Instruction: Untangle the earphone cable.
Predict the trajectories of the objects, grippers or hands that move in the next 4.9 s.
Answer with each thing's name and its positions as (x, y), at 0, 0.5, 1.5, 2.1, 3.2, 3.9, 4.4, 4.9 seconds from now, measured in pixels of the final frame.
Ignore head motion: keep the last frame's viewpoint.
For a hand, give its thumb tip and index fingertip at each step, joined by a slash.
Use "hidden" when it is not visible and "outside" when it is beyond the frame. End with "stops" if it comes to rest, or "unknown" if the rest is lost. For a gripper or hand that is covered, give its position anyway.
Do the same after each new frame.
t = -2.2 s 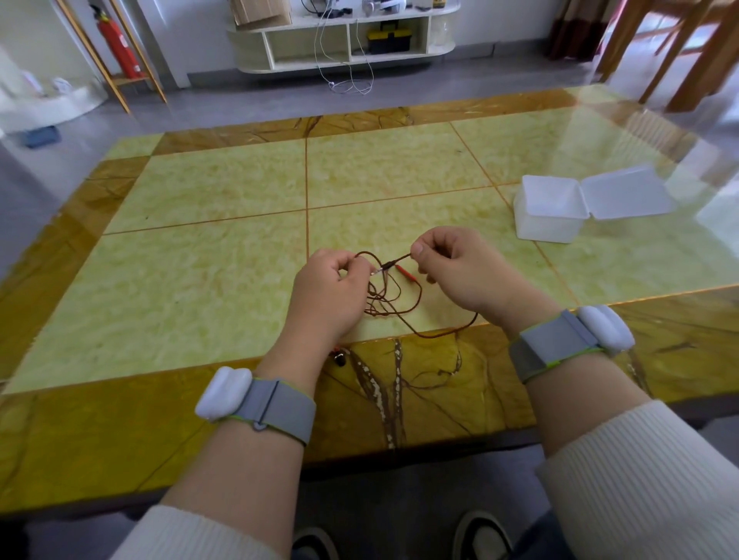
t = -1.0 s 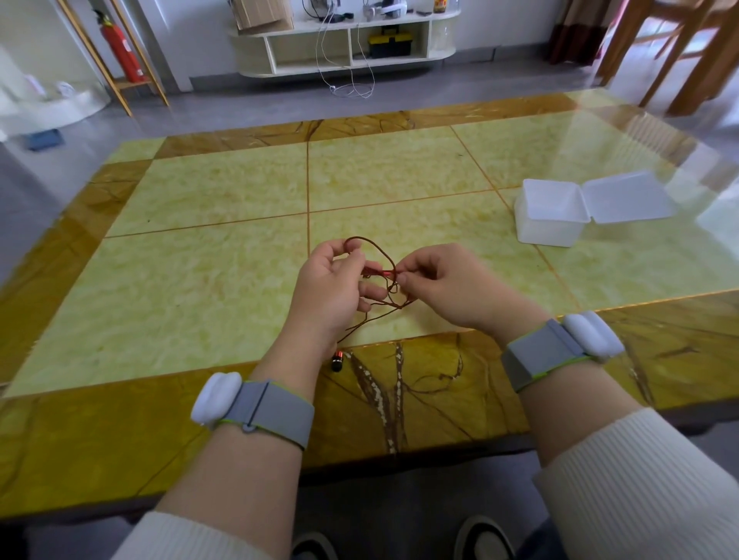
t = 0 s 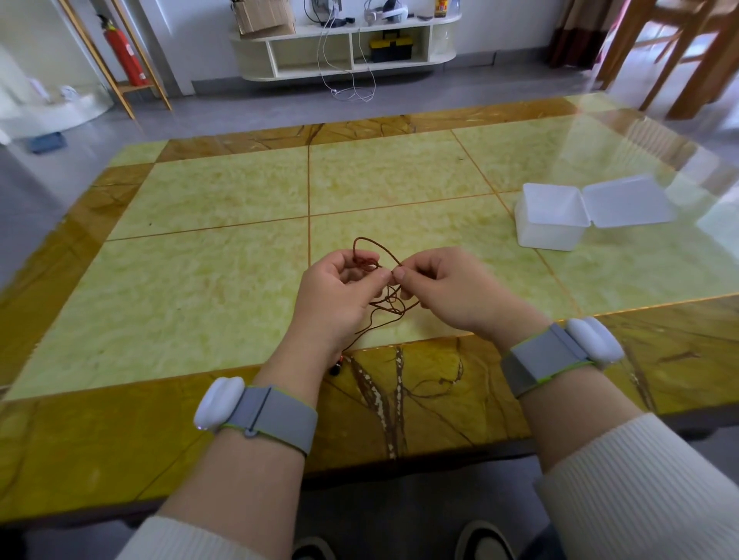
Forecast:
left hand: (386, 270)/(379, 256) (391, 261)/(395, 269) (378, 261)/(373, 250) (385, 259)/(365, 252) (314, 242)/(336, 244) (312, 246)/(332, 245) (316, 277)/(302, 285) (358, 276)/(355, 243)
right hand: (392, 265)/(397, 291) (398, 259)/(395, 282) (382, 269)/(381, 296) (394, 260)/(383, 275) (404, 267)/(398, 286) (432, 265)/(414, 274) (464, 282)/(455, 272) (415, 290)/(388, 266)

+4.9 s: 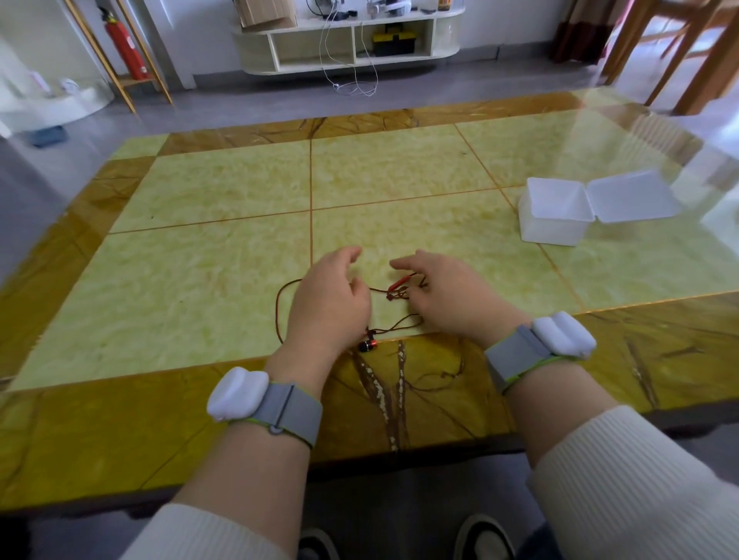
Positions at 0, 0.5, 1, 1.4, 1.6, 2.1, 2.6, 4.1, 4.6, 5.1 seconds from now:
left hand: (361, 270)/(357, 237) (379, 293)/(379, 278) (400, 285)/(403, 274) (374, 252)/(382, 274) (368, 244)/(385, 266) (360, 243)/(373, 250) (366, 258)/(365, 248) (380, 263)/(382, 262) (378, 262)/(382, 262) (386, 269)/(391, 266)
right hand: (417, 285)/(391, 260) (405, 278)/(394, 280) (408, 255)/(391, 254) (423, 251)/(405, 217) (378, 275)/(377, 245) (411, 251)/(397, 243) (423, 241)/(417, 226) (403, 249)/(395, 241) (392, 258)/(389, 262) (401, 253)/(390, 240)

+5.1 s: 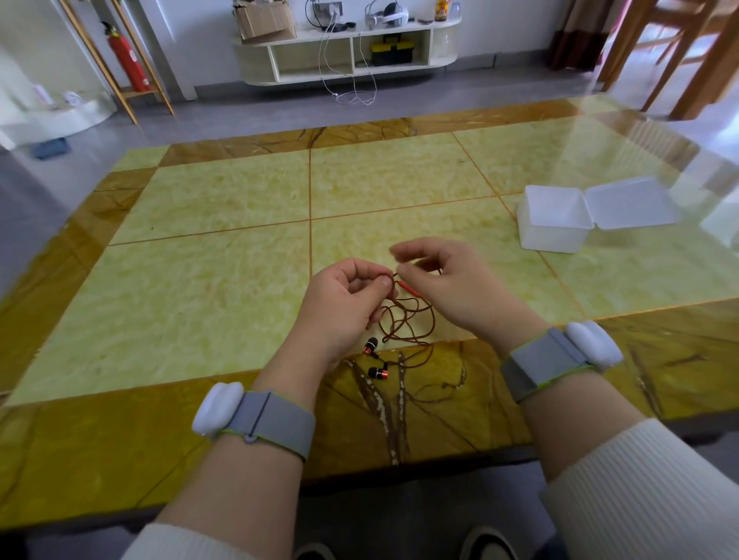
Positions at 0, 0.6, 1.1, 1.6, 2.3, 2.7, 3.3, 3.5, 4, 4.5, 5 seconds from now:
red wired earphones: (402, 316) (395, 321) (397, 317) (395, 318) (385, 314) (376, 314) (362, 337) (354, 344) (363, 331) (372, 318) (396, 312)
left hand: (385, 279)/(390, 276) (381, 275)/(387, 272) (377, 270)/(384, 269) (358, 262)/(384, 270) (372, 276)/(363, 241) (354, 258)/(358, 259) (344, 254)/(354, 277) (351, 252)/(367, 273) (332, 260)/(349, 257) (346, 252)/(369, 260) (397, 298)/(401, 284)
right hand: (400, 263)/(388, 250) (391, 271)/(379, 271) (407, 245)/(402, 255) (455, 241)/(445, 258) (394, 269)/(383, 280) (424, 259)/(416, 262) (449, 249)/(439, 250) (449, 250)/(441, 243) (380, 295)/(373, 300) (380, 285)/(378, 295) (406, 251)/(399, 256)

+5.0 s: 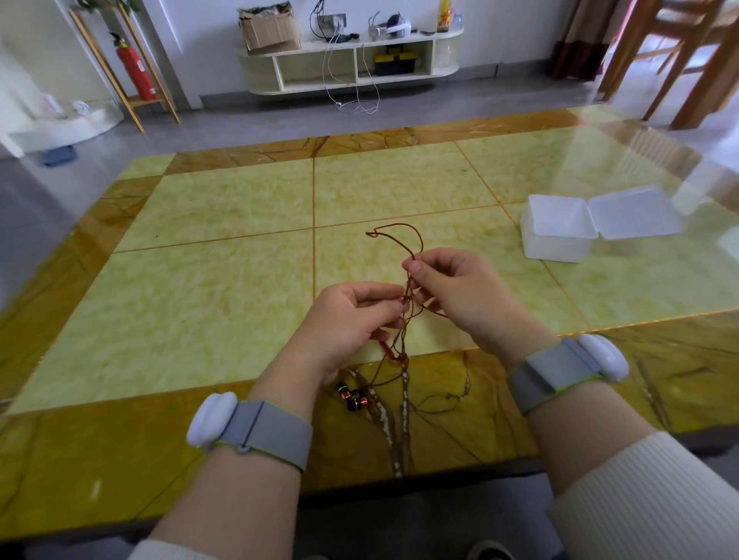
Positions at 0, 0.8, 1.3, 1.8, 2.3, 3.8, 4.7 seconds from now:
left hand: (400, 308)/(404, 294) (383, 286)/(358, 258) (382, 285)/(392, 282) (384, 284)/(390, 295) (381, 279)/(392, 291) (376, 278)/(384, 295) (380, 277)/(391, 294)
right hand: (409, 261)/(402, 265) (402, 294)/(389, 272) (401, 288)/(391, 272) (392, 288)/(385, 289) (405, 279)/(403, 282) (399, 275)/(397, 266) (387, 286)/(391, 285)

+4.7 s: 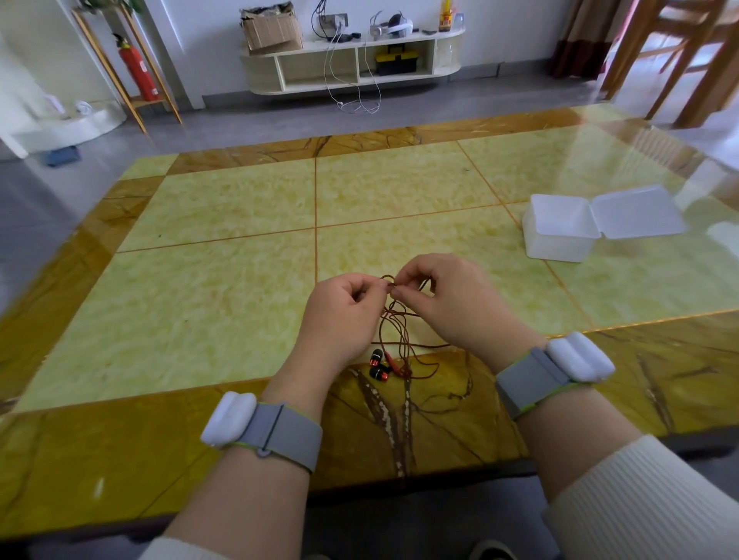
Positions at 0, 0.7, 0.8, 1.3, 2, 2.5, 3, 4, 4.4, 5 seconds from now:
left hand: (382, 276)/(393, 293) (374, 276)/(386, 291) (376, 275)/(388, 289) (377, 273)/(393, 283) (382, 275)/(393, 290) (378, 273)/(390, 290) (376, 275)/(390, 283) (406, 290)/(395, 286) (362, 269)/(373, 283) (345, 265)/(361, 272)
right hand: (389, 285)/(394, 284) (405, 274)/(410, 221) (406, 273)/(398, 242) (456, 237)/(452, 238) (390, 284)/(394, 279) (401, 275)/(401, 259) (406, 266)/(412, 244) (436, 249)/(429, 257) (485, 250)/(472, 256) (392, 313)/(393, 282)

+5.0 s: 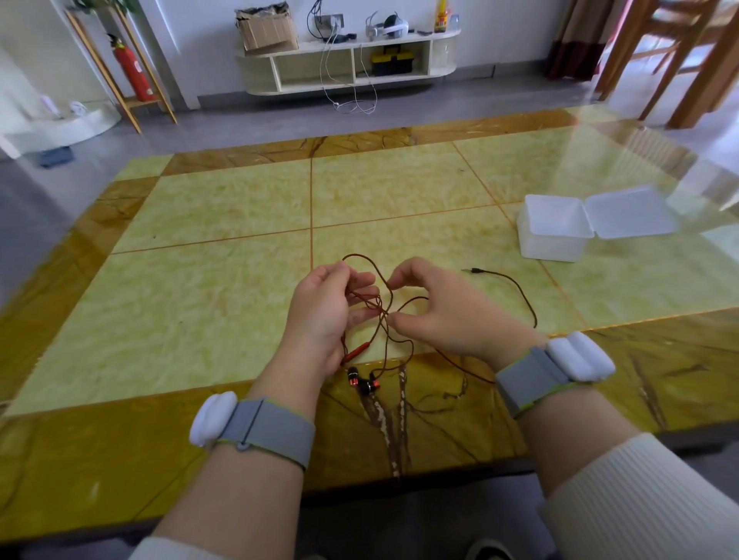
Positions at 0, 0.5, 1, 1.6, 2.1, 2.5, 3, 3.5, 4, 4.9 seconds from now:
red wired earphones: (385, 321) (392, 323) (401, 325) (393, 323) (398, 323) (398, 320) (407, 324) (408, 325) (394, 332) (393, 330)
left hand: (341, 266)/(356, 273) (351, 270)/(337, 241) (389, 305)/(395, 292) (380, 278)/(386, 292) (382, 282)/(389, 286) (380, 274)/(376, 257) (387, 288)/(398, 276) (384, 279)/(392, 285) (378, 276)/(389, 279) (378, 278)/(393, 278)
right hand: (388, 313)/(388, 282) (403, 287)/(395, 288) (412, 269)/(399, 268) (389, 293)/(382, 284) (401, 292)/(387, 283) (402, 286)/(389, 287) (406, 269)/(401, 275) (408, 262)/(404, 268) (394, 279)/(394, 286) (395, 287)/(392, 293)

